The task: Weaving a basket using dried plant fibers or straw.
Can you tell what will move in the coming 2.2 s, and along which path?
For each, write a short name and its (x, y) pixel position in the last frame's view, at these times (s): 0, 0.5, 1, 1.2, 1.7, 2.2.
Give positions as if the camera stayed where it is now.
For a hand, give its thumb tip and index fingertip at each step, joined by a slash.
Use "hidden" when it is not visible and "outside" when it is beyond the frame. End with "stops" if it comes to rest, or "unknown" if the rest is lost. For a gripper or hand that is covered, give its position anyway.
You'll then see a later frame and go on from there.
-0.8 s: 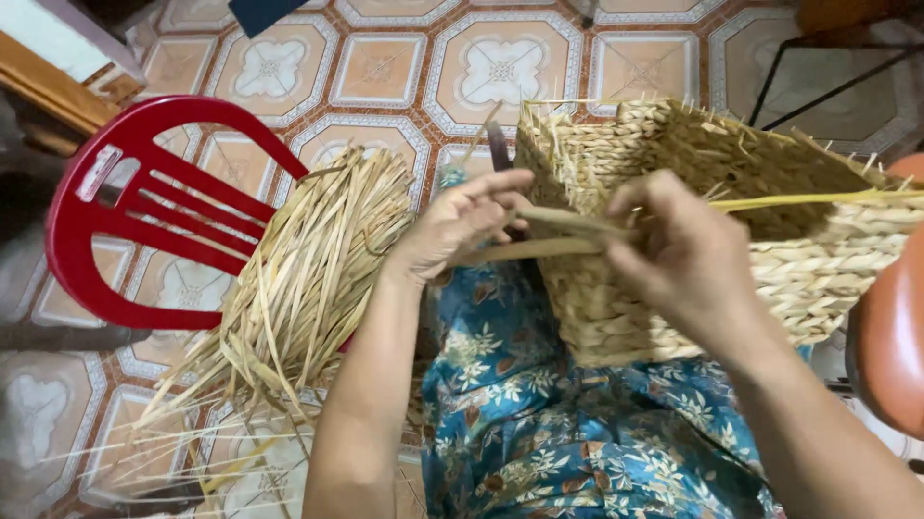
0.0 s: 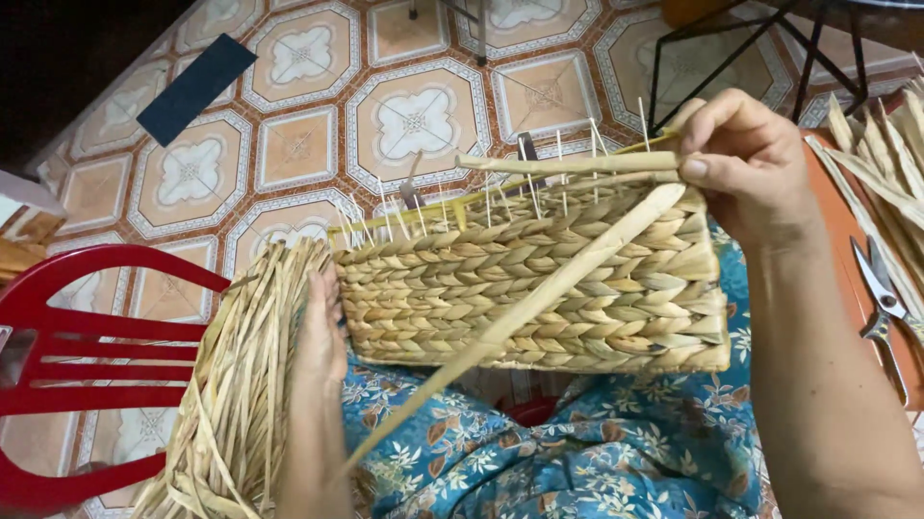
woven straw basket: (527, 274) (512, 277) (522, 285) (530, 288) (517, 295) (535, 285)
long folded dried fiber strip: (570, 274) (603, 326) (591, 322) (597, 324) (616, 319) (606, 365)
left hand: (312, 278)/(341, 265) (359, 310)/(342, 288) (366, 328)/(341, 302) (366, 318)/(340, 294) (627, 254)/(630, 218) (696, 254)/(695, 246)
right hand: (690, 169)/(705, 159) (676, 232)/(668, 215) (657, 241)/(660, 215) (658, 232)/(660, 212) (674, 229)/(667, 217) (661, 229)/(656, 221)

